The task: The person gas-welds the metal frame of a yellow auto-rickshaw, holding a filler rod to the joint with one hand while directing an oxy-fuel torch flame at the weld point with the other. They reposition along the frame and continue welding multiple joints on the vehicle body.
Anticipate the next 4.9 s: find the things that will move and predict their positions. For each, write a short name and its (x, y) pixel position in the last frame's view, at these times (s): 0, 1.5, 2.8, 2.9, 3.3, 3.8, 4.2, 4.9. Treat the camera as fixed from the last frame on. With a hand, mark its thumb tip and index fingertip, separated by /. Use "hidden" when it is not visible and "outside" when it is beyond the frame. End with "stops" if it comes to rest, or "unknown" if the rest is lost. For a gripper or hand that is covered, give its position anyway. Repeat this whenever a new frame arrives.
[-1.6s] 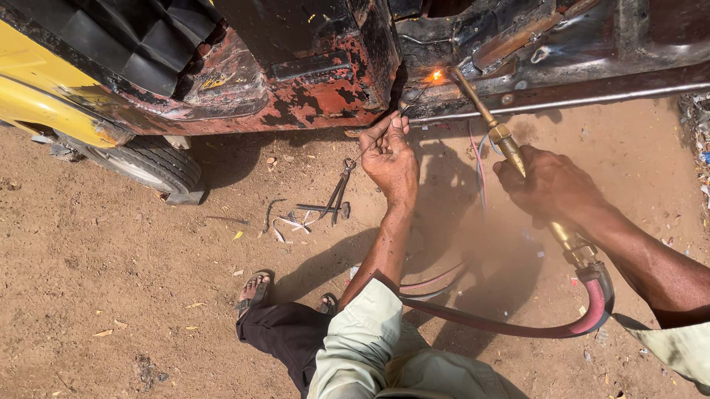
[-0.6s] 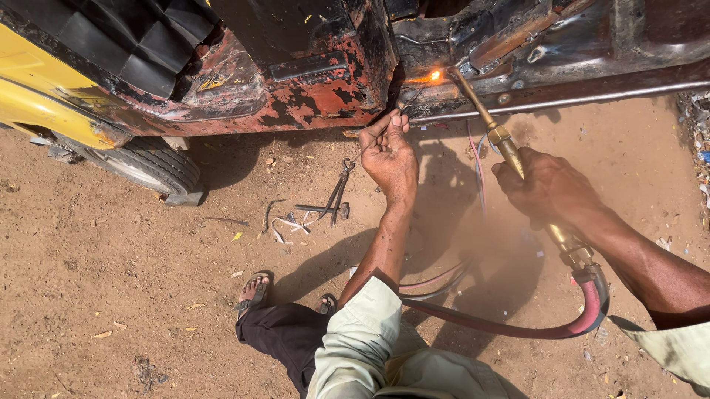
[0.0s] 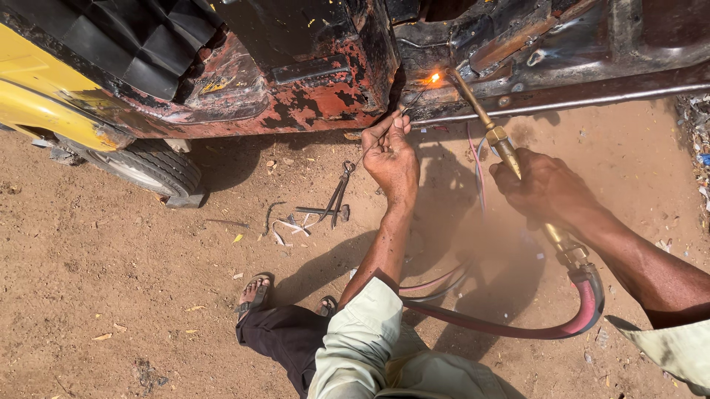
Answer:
left hand: (396, 118)/(395, 119) (398, 117)/(397, 121) (397, 117)/(395, 118) (398, 117)/(396, 119) (398, 125)/(387, 126) (403, 135)/(398, 131) stops
right hand: (495, 171)/(509, 169) (496, 172)/(515, 177) (489, 170)/(503, 181) (489, 170)/(503, 182) (497, 173)/(513, 183) (497, 170)/(513, 175) stops

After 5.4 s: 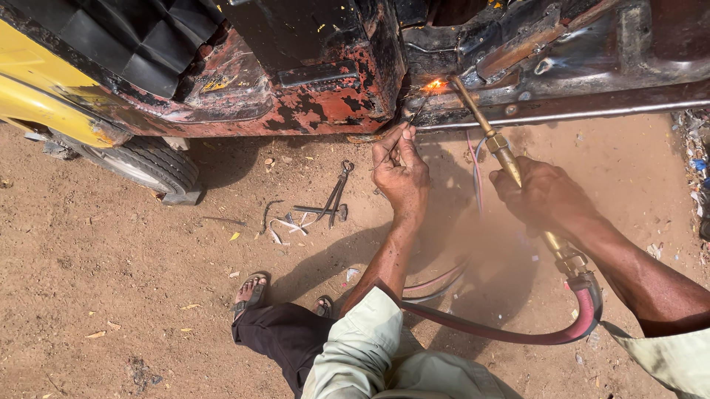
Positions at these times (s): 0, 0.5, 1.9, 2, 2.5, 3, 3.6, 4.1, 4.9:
right hand: (495, 177)/(510, 176) (496, 175)/(514, 178) (495, 180)/(507, 191) (494, 180)/(507, 190) (495, 178)/(510, 184) (493, 178)/(506, 191) (494, 178)/(508, 187) (496, 179)/(507, 188) (497, 179)/(512, 192)

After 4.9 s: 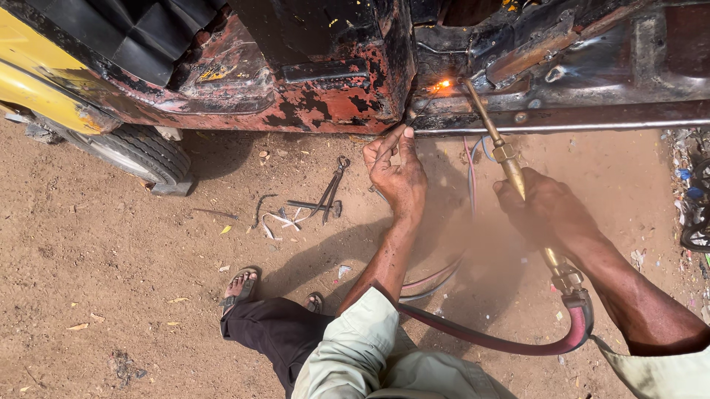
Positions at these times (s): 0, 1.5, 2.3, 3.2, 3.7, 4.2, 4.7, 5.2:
brass gas welding torch with hose: (516, 177) (517, 181) (527, 216) (469, 213) (472, 208) (465, 203) stops
thin metal filler rod: (422, 111) (423, 108) (423, 110) (412, 132) stops
left hand: (410, 133)/(403, 127) (412, 132)/(406, 125) (409, 132)/(403, 126) (397, 161)/(393, 160) (396, 157)/(392, 158) stops
right hand: (500, 187)/(514, 201) (503, 188)/(520, 199) (510, 227)/(516, 217) (471, 226)/(452, 220) (485, 216)/(456, 219) (474, 209)/(444, 213) (469, 210)/(444, 214) (467, 210)/(441, 213)

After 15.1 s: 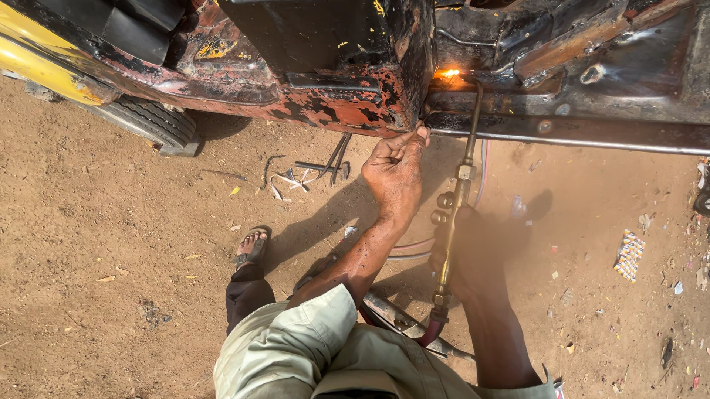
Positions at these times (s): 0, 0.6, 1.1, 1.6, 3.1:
brass gas welding torch with hose: (460, 197) (459, 197) (460, 201) (460, 198) (537, 254)
thin metal filler rod: (433, 109) (433, 108) (433, 112) (437, 108) (443, 160)
left hand: (420, 134)/(417, 136) (420, 133)/(417, 136) (421, 137)/(417, 135) (423, 134)/(420, 132) (407, 178)/(397, 174)
right hand: (459, 209)/(443, 203) (456, 210)/(442, 202) (461, 212)/(444, 205) (460, 210)/(445, 205) (513, 272)/(511, 250)

